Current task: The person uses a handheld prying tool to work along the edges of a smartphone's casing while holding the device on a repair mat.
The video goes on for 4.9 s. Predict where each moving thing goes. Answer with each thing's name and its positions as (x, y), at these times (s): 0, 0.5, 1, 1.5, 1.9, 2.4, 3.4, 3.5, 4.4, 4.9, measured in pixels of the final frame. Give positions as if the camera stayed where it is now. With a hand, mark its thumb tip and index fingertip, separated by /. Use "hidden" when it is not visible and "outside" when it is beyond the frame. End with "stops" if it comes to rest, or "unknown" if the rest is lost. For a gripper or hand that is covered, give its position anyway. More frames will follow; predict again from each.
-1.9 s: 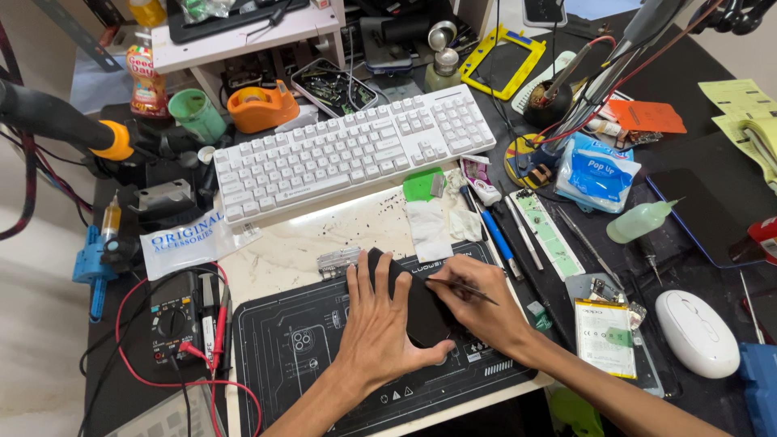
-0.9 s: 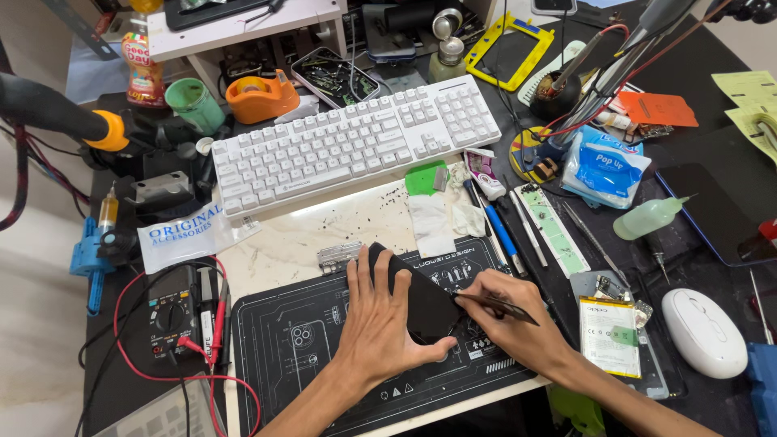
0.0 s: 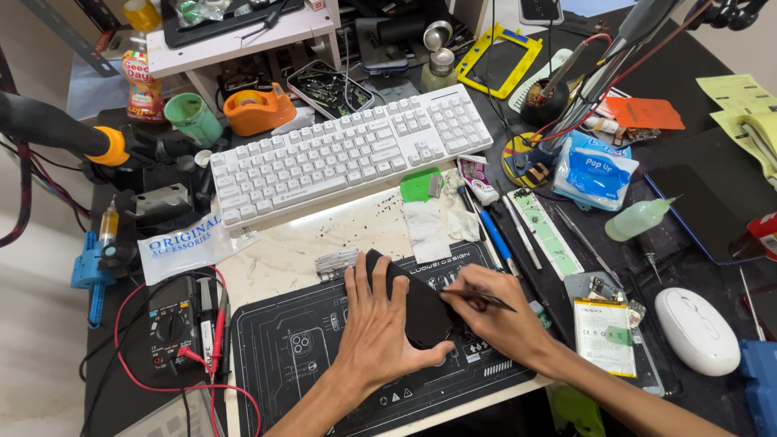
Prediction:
flat metal prying tool with black handle: (478, 296) (495, 310) (467, 293) (458, 283) (496, 310) (460, 287) (496, 309) (505, 317) (458, 289) (469, 292)
right hand: (445, 298)/(456, 300) (458, 309)/(468, 310) (437, 293)/(447, 294) (427, 286)/(437, 286) (460, 309)/(469, 311) (429, 288)/(439, 289) (462, 310)/(470, 312) (467, 315)/(476, 317) (429, 289)/(438, 288) (439, 295)/(449, 297)

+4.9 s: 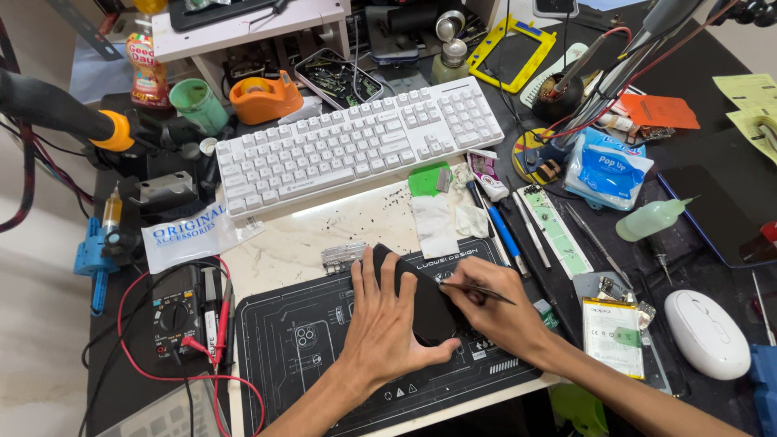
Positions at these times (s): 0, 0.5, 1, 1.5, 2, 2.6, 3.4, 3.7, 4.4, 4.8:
flat metal prying tool with black handle: (477, 289) (486, 297) (446, 269) (501, 306) (451, 274) (492, 301) (488, 296) (432, 263) (495, 303) (426, 259)
right hand: (446, 291)/(456, 293) (453, 298)/(461, 299) (421, 273)/(433, 274) (463, 307)/(474, 307) (425, 279)/(437, 279) (457, 301)/(468, 303) (452, 297)/(462, 299) (411, 268)/(420, 266) (459, 304)/(471, 306) (406, 266)/(413, 263)

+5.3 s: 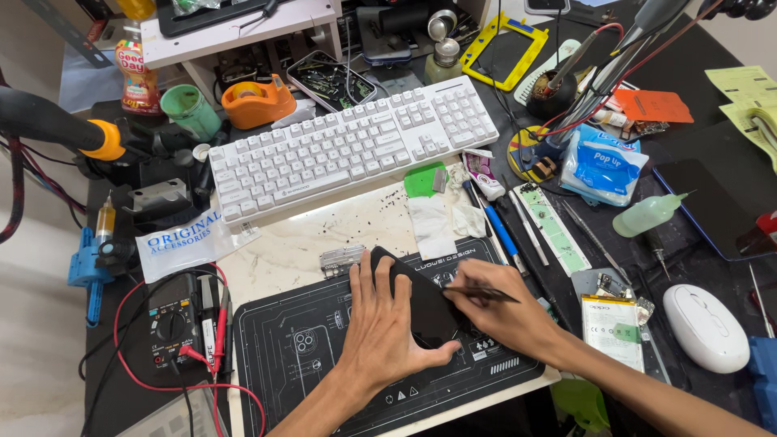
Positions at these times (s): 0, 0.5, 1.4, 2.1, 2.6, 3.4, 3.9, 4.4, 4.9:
black smartphone: (420, 303) (421, 305) (422, 305) (421, 306) (424, 305) (426, 309) (408, 317) (425, 295) (436, 299)
flat metal prying tool with black handle: (482, 291) (453, 274) (500, 305) (455, 275) (526, 273) (519, 266) (546, 252) (573, 241) (511, 285)
left hand: (454, 351)/(402, 288) (456, 352)/(403, 289) (453, 353)/(403, 288) (456, 354)/(402, 286) (458, 357)/(410, 279) (400, 341)/(432, 279) (401, 328)/(421, 313) (417, 282)/(417, 281) (405, 276)/(417, 286)
right hand: (449, 298)/(463, 298) (424, 281)/(435, 281) (464, 308)/(476, 310) (426, 283)/(438, 282) (479, 287)/(491, 287) (472, 285)/(487, 282) (492, 267)/(509, 269) (510, 251)/(516, 262) (471, 308)/(463, 293)

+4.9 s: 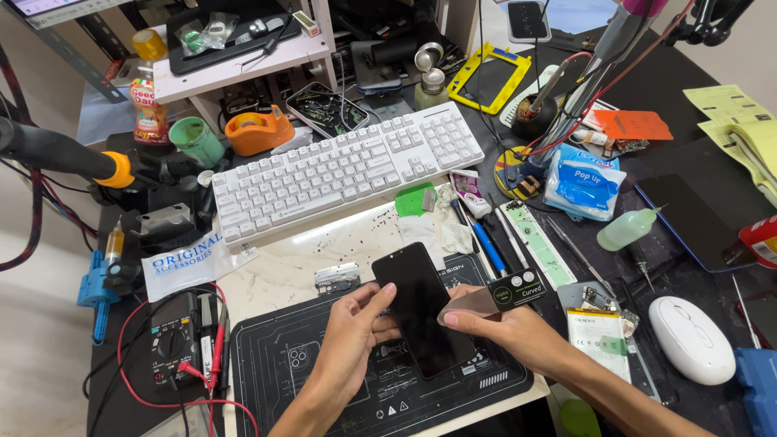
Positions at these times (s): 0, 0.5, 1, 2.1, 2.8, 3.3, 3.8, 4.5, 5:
black smartphone: (422, 310) (433, 311) (429, 329) (411, 332) (415, 332) (416, 333) (385, 291) (412, 317) (414, 321)
flat metal prying tool with black handle: (495, 295) (502, 290) (491, 300) (486, 310) (488, 304) (491, 301) (522, 274) (504, 314) (504, 318)
left hand: (391, 286)/(404, 297) (347, 273)/(362, 308) (376, 276)/(407, 295) (384, 299)/(381, 272) (447, 405)/(399, 301) (438, 396)/(401, 306) (415, 345)/(366, 268) (450, 379)/(397, 293) (450, 381)/(398, 295)
right hand: (456, 317)/(450, 305) (460, 310)/(457, 295) (448, 326)/(444, 320) (443, 338)/(437, 322) (445, 334)/(441, 322) (446, 330)/(439, 316) (471, 285)/(467, 291) (459, 330)/(466, 330) (460, 331)/(469, 336)

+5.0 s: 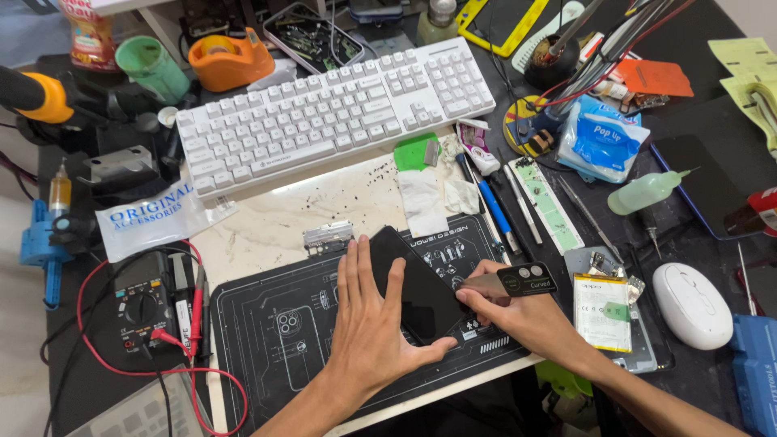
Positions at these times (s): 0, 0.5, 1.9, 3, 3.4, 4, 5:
flat metal prying tool with black handle: (509, 283) (501, 293) (502, 290) (495, 289) (479, 284) (477, 282) (487, 292)
left hand: (450, 346)/(396, 259) (455, 345)/(395, 264) (346, 279)/(361, 250) (450, 351)/(396, 261) (448, 350)/(391, 269) (448, 349)/(387, 275) (447, 348)/(390, 282)
right hand: (462, 296)/(470, 301) (460, 300)/(474, 297) (457, 304)/(464, 297) (453, 298)/(459, 298) (437, 286)/(442, 283) (437, 288)/(442, 286) (447, 296)/(452, 295)

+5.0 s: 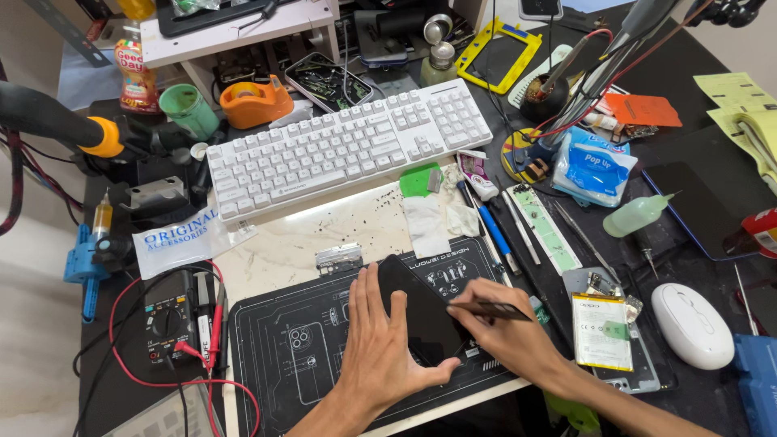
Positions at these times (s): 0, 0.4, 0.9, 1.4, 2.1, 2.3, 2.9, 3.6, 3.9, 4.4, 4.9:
black smartphone: (421, 312) (420, 312) (418, 311) (420, 311) (421, 315) (421, 314) (423, 315) (424, 308) (423, 301) (437, 295) (435, 290)
flat metal prying tool with black handle: (490, 310) (464, 283) (463, 283) (473, 287) (430, 253) (452, 271) (426, 247) (469, 264) (498, 300) (508, 294) (512, 299)
left hand: (452, 365)/(398, 299) (453, 365)/(397, 299) (453, 365)/(395, 297) (452, 368)/(398, 300) (452, 365)/(395, 298) (452, 366)/(396, 296) (454, 368)/(397, 298) (449, 363)/(413, 311) (443, 346)/(426, 318) (453, 292)/(429, 261) (458, 289)/(428, 247)
right hand: (452, 313)/(456, 312) (427, 289)/(432, 287) (427, 291)/(435, 290) (435, 298)/(440, 295) (400, 263)/(409, 263) (418, 281)/(428, 281) (398, 263)/(401, 261) (428, 276)/(422, 262) (444, 288)/(435, 271) (454, 281)/(450, 267) (456, 284)/(452, 270)

